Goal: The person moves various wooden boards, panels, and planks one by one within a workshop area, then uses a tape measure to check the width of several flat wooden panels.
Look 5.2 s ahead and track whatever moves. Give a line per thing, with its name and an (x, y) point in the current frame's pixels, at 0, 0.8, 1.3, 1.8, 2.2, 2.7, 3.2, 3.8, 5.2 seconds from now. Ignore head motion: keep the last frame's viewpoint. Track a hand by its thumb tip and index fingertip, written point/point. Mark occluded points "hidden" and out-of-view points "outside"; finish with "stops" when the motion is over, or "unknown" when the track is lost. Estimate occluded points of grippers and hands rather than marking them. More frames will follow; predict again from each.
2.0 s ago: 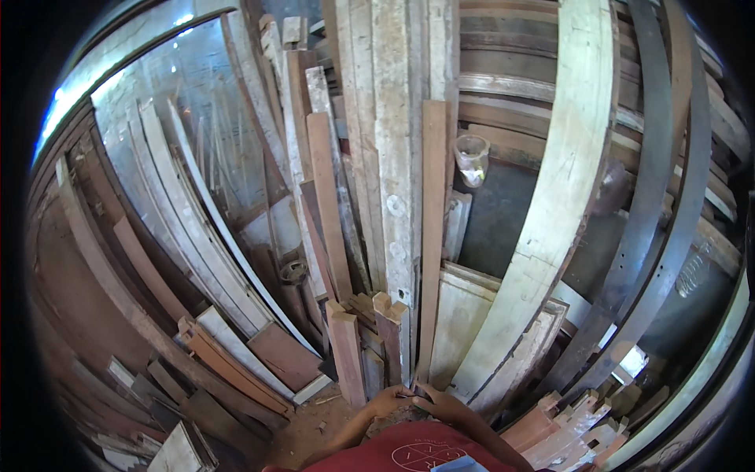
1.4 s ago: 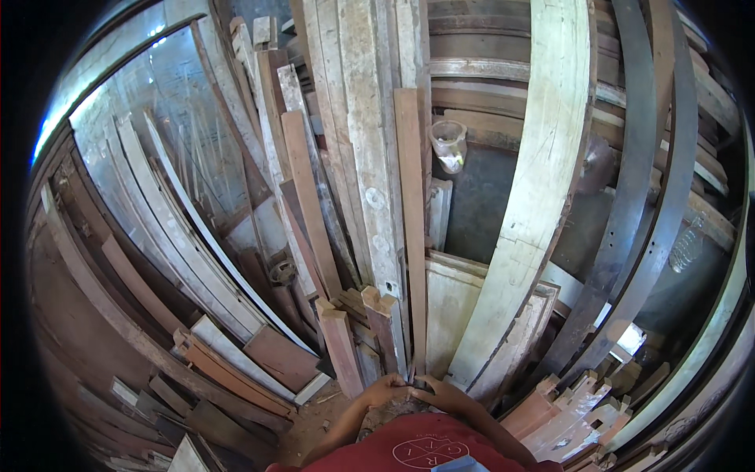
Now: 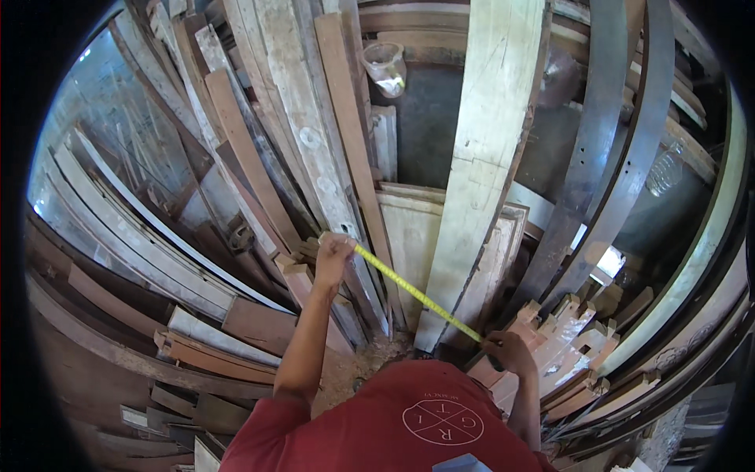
green tape measure with yellow blade: (494, 350) (548, 291) (548, 289) (549, 298) (597, 375) (608, 362) (560, 274) (549, 234) (549, 216)
long wide white plank: (483, 153) (483, 153) (483, 153) (483, 153) (478, 170) (484, 223) (321, 225) (262, 243) (283, 245)
left hand: (355, 243)/(352, 237) (382, 217)/(381, 215) (381, 220)/(381, 218) (381, 215)/(379, 212) (468, 146)/(457, 146) (448, 195)/(444, 196) (298, 256)/(317, 234) (259, 263)/(279, 247) (265, 264)/(283, 240)
right hand: (488, 345)/(488, 343) (546, 287)/(549, 289) (545, 283)/(548, 286) (550, 296)/(551, 297) (595, 359)/(594, 363) (604, 353)/(603, 355) (557, 271)/(560, 269) (547, 227)/(548, 231) (553, 216)/(553, 217)

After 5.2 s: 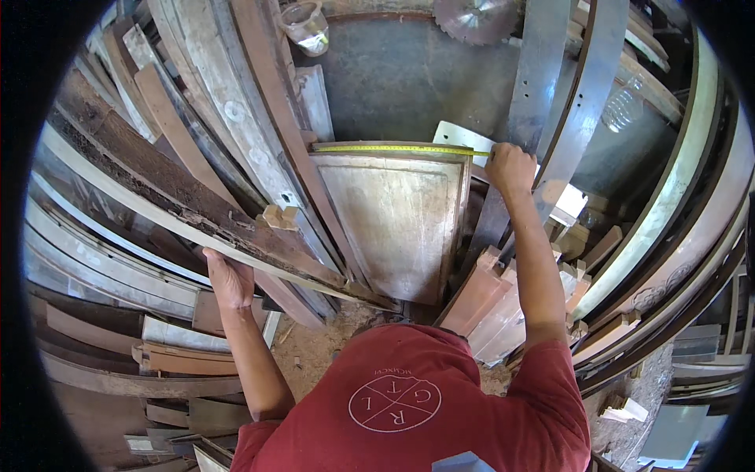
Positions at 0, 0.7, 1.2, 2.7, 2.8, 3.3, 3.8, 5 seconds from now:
green tape measure with yellow blade: (497, 156) (496, 156) (494, 154) (392, 207) (406, 211) (309, 255) (281, 228) hidden
long wide white plank: (210, 224) (210, 223) (213, 217) (347, 187) (366, 184) (256, 190) (234, 173) (224, 167)
whitish wooden door panel: (395, 227) (395, 227) (395, 227) hidden hidden hidden hidden (371, 222)
left hand: (202, 249)/(218, 221) (202, 249)/(219, 221) (200, 246)/(216, 218) (298, 195)/(292, 177) (314, 196)/(310, 185) (190, 208)/(206, 196) (209, 186)/(215, 183) (316, 233)/(310, 215)
right hand: (500, 156)/(501, 157) (500, 154)/(500, 157) (499, 152)/(499, 154) (350, 214)/(370, 187) (365, 216)/(381, 197) (261, 212)/(290, 190) (247, 194)/(270, 175) (397, 177)/(406, 159)

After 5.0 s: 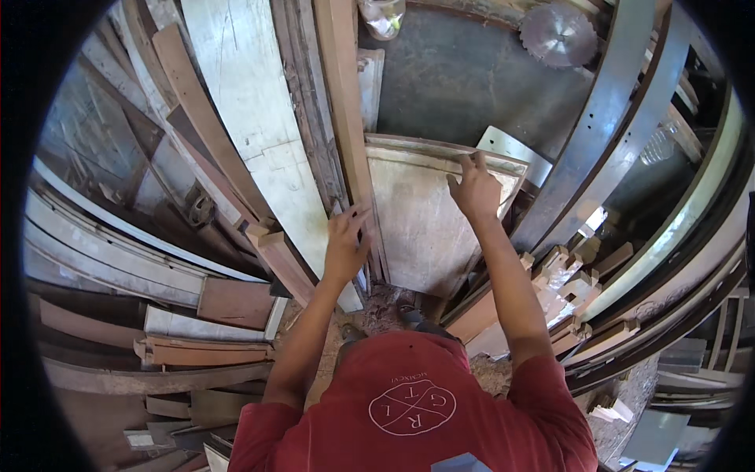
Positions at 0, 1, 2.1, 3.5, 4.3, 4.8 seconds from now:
green tape measure with yellow blade: hidden hidden (515, 276) hidden (384, 336) (337, 371)
whitish wooden door panel: (427, 224) (433, 232) (414, 283) (209, 365) (210, 348) (210, 348)
left hand: (366, 230)/(361, 211) (377, 177)/(376, 173) (288, 298)/(301, 290) (164, 416)/(169, 407) (257, 358)/(260, 352) (329, 355)/(336, 358)
right hand: (453, 180)/(463, 164) (487, 196)/(489, 191) (508, 264)/(508, 259) (191, 338)/(196, 306) (374, 319)/(379, 317) (433, 233)/(437, 210)

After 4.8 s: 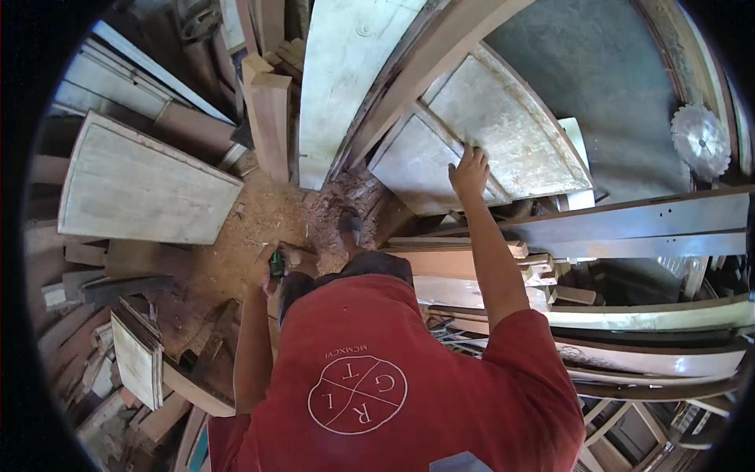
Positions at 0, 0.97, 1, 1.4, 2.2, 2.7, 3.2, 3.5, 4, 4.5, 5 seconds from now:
green tape measure with yellow blade: (277, 264) (278, 314) (280, 317) (278, 327) (306, 281) (255, 314) (288, 408) (297, 415) (305, 401) (299, 382) (259, 356)
whitish wooden door panel: (427, 165) (417, 187) (417, 190) (405, 196) (229, 219) (164, 280) (211, 344) (242, 357) (230, 383) (230, 394) (230, 394)
left hand: (275, 243)/(281, 248) (270, 297)/(274, 302) (273, 299)/(277, 304) (282, 319)/(283, 323) (288, 275)/(293, 269) (237, 313)/(242, 311) (274, 412)/(274, 406) (283, 419)/(284, 415) (294, 409)/(296, 407) (291, 392)/(296, 387) (254, 354)/(257, 352)
right hand: (450, 165)/(468, 147) (429, 196)/(441, 188) (429, 198)/(441, 191) (419, 200)/(433, 195) (202, 308)/(221, 288) (146, 307)/(225, 252) (187, 260)/(202, 245) (211, 280)/(223, 270) (224, 334)/(239, 320) (254, 365)/(258, 359) (266, 367)/(241, 361)

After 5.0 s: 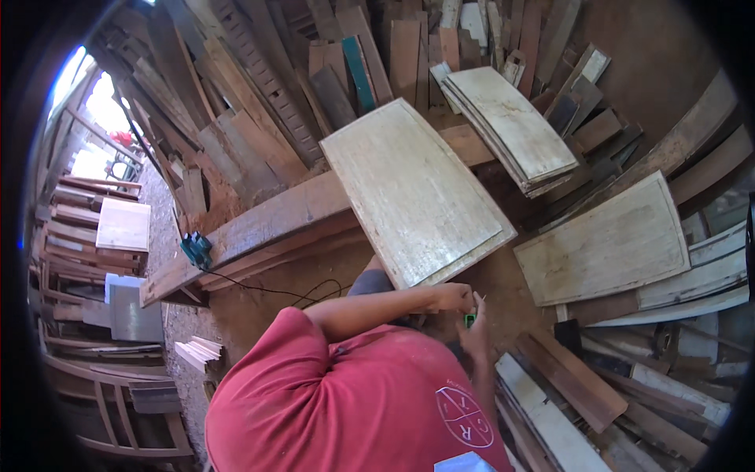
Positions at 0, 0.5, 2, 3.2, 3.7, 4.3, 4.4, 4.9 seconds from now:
green tape measure with yellow blade: (470, 316) (440, 317) (425, 323) (424, 323) (423, 323) (422, 319) (422, 322) (419, 316)
left hand: (474, 312)/(468, 309) (362, 161)/(366, 161) (333, 143)/(334, 144) (332, 145)/(331, 143) (334, 146)/(333, 144) (330, 147)/(331, 144) (333, 149)/(334, 146) (333, 147)/(327, 145)
right hand: (459, 317)/(477, 292) (434, 319)/(441, 317) (420, 318)/(423, 318) (422, 320)/(422, 319) (419, 321)/(421, 322) (419, 316)/(421, 319) (419, 319)/(421, 323) (412, 311)/(416, 313)

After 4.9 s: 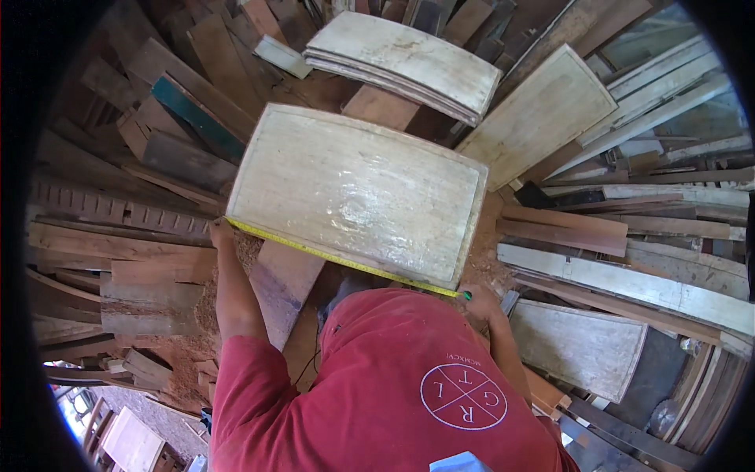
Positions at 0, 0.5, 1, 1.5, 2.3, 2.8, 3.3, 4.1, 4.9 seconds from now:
green tape measure with yellow blade: (465, 296) (432, 277) (467, 284) (492, 257) (495, 245) (548, 157) (520, 148) (361, 157) (349, 160)
whitish wooden door panel: (357, 195) (357, 195) (357, 195) (359, 191) (367, 195) (407, 95) (423, 67) (430, 60) (430, 60)
left hand: (225, 213)/(216, 216) (245, 210)/(245, 213) (272, 233)/(265, 235) (286, 230)/(275, 230) (250, 162)/(241, 176) (296, 32)/(275, 48) (350, 46)/(343, 27) (367, 175)/(361, 150) (430, 193)/(432, 169)
right hand: (460, 299)/(461, 296) (425, 281)/(428, 272) (466, 267)/(462, 269) (495, 241)/(487, 246) (481, 240)/(484, 245) (535, 152)/(537, 160) (507, 151)/(517, 161) (467, 213)/(475, 207) (548, 330)/(551, 330)

